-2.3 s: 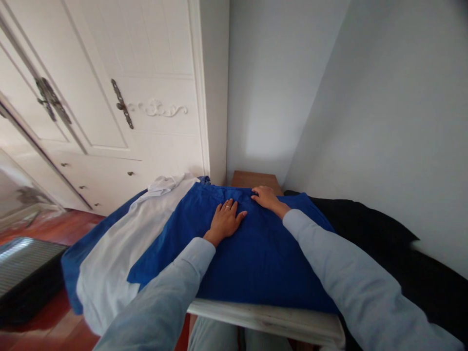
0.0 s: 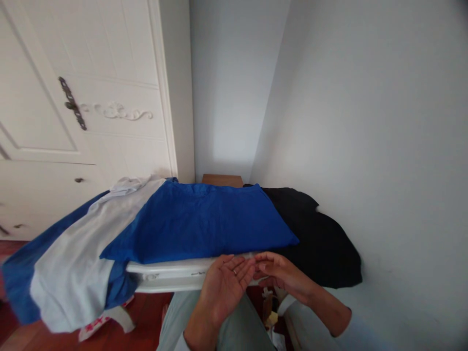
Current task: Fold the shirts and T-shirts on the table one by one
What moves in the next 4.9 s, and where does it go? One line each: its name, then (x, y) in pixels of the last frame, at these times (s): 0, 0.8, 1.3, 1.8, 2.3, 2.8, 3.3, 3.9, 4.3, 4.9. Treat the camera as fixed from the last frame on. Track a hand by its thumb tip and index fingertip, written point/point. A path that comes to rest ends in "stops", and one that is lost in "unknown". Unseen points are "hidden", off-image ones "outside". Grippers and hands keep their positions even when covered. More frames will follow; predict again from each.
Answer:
royal blue shirt: (208, 222) (212, 220) (219, 223) (217, 218) (275, 202) (304, 224) (297, 234) (303, 236) (299, 235) (275, 205)
left hand: (234, 257)/(241, 254) (229, 247)/(229, 245) (139, 244)/(132, 240) (146, 226)/(140, 225) (197, 175)/(194, 173) unknown
right hand: (258, 265)/(254, 261) (289, 208)/(275, 217) (257, 188)/(253, 197) (243, 189)/(244, 186) (304, 175)/(307, 176) (355, 230)/(354, 238) (336, 241)/(337, 244) (340, 256)/(344, 263) (336, 269)/(334, 290) (265, 211)/(264, 216)

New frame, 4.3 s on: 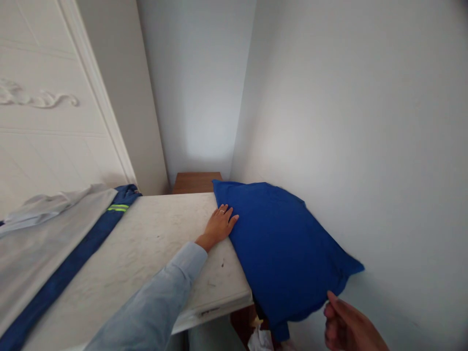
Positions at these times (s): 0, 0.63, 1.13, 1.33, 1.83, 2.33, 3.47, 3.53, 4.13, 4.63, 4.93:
royal blue shirt: (282, 249) (265, 224) stops
white CHINA T-shirt: (44, 239) (44, 239) (44, 239) (44, 239) (44, 239) (4, 291) (186, 279) (187, 278) (184, 276) (177, 280) (176, 280)
left hand: (236, 217)/(232, 209) (232, 217)/(228, 211) (224, 218)/(225, 219) (223, 218)/(225, 219) (180, 227)/(185, 225) (11, 267)/(20, 267) (156, 241)/(150, 225) (160, 237)/(155, 223) (170, 243)/(177, 237) (145, 235)/(147, 222) (123, 233)/(127, 234)
right hand: (325, 294)/(323, 316) (243, 223)/(242, 228) (221, 203)/(221, 205) stops

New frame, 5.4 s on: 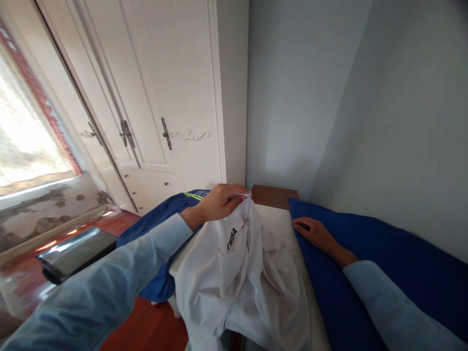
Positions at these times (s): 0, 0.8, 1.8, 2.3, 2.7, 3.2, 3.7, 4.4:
white CHINA T-shirt: (238, 273) outside (238, 322) (183, 275) (211, 242) (240, 263) (245, 269) (242, 272)
left hand: (244, 196)/(250, 196) (220, 216)/(245, 207) (189, 248)/(194, 250) (103, 159)/(115, 161) (128, 134)/(134, 132) (219, 220)/(218, 211) (212, 220)/(212, 210) (169, 200)/(171, 197)
right hand: (295, 225)/(291, 225) (245, 254)/(240, 236) (288, 172)/(295, 144) (402, 260)/(436, 234) (457, 159)/(430, 160) (307, 226)/(308, 214) (346, 215)/(349, 210) (330, 251)/(329, 245)

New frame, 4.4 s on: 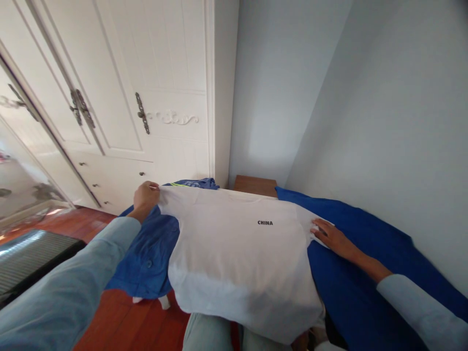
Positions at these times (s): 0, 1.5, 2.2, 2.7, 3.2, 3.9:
left hand: (157, 191)/(158, 188) (240, 231)/(236, 219) (239, 229)/(243, 225) outside outside outside
right hand: (312, 229)/(309, 224) (281, 331)/(267, 331) unknown

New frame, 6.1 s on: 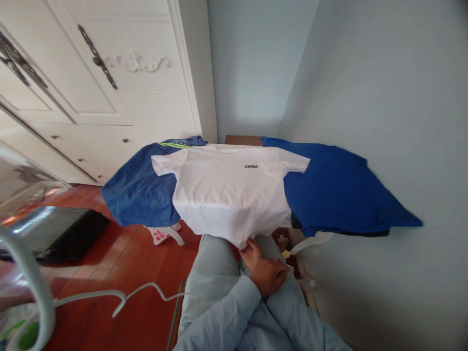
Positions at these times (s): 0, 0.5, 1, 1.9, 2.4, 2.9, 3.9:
left hand: (286, 275)/(295, 273) (288, 279)/(297, 275) (270, 278)/(279, 272) (249, 258)/(249, 257) (244, 255)/(244, 254) (249, 259)/(251, 268) (259, 274)/(255, 279)

